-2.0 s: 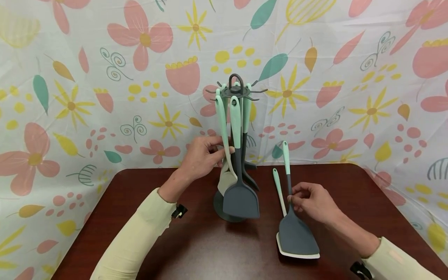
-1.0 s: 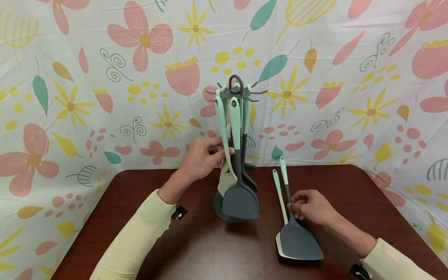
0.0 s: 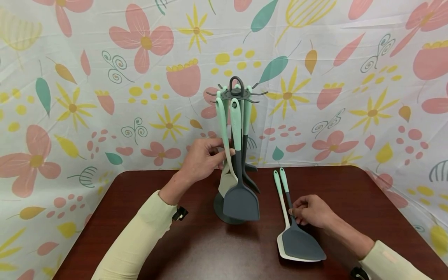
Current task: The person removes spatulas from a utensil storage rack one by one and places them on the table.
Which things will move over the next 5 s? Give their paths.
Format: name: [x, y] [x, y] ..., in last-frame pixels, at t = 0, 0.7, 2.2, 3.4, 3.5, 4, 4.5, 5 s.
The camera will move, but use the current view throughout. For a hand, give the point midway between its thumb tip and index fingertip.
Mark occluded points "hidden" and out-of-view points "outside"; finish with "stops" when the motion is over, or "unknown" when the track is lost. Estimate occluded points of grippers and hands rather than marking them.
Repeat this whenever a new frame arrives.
right hand: [298, 212] [299, 213] [303, 198] [274, 168] [271, 167] [261, 166] [253, 166] [246, 169]

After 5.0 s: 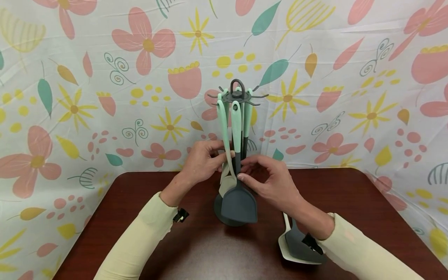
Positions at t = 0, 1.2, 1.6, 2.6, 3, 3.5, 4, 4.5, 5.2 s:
gray spatula with mint handle: [238, 177] [239, 174] [240, 173] [245, 173] [251, 172] [261, 172] [275, 172] [282, 173] [292, 178]
right hand: [247, 171] [246, 174] [246, 173] [251, 175] [258, 177] [267, 175] [282, 173] [289, 172] [298, 176]

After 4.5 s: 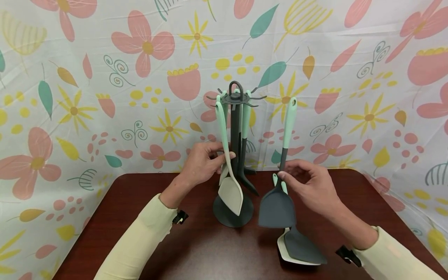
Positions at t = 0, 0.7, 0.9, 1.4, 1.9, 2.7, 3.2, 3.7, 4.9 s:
gray spatula with mint handle: [281, 174] [291, 179] [293, 181] [295, 186] [296, 193] [296, 204] [296, 208] [297, 212] [296, 218]
right hand: [287, 173] [297, 176] [299, 179] [301, 182] [302, 185] [301, 193] [301, 198] [302, 204] [303, 211]

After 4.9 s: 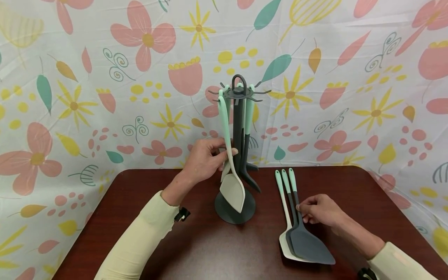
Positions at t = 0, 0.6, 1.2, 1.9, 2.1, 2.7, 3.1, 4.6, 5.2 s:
right hand: [306, 208] [305, 210] [306, 212] [306, 211] [307, 209] [303, 178] [296, 170] [268, 154] [260, 148]

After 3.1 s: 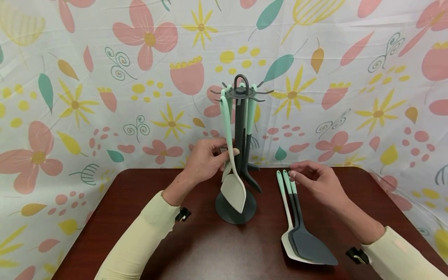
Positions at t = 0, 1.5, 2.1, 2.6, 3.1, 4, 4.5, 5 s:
right hand: [298, 170] [270, 154] [261, 148] [258, 150] [255, 153] [255, 156] [256, 154] [260, 152]

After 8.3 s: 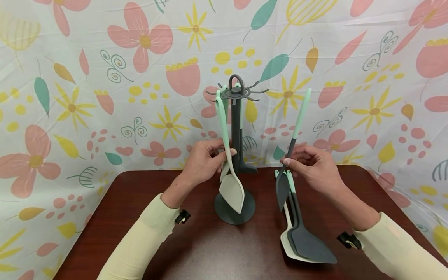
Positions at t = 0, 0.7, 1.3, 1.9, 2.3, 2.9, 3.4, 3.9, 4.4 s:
gray spatula with mint handle: [287, 161] [295, 166] [302, 175] [305, 186] [306, 193] [306, 200] [306, 205] [305, 209] [305, 214]
right hand: [293, 159] [302, 164] [307, 174] [310, 181] [310, 186] [310, 191] [310, 195] [308, 200] [309, 205]

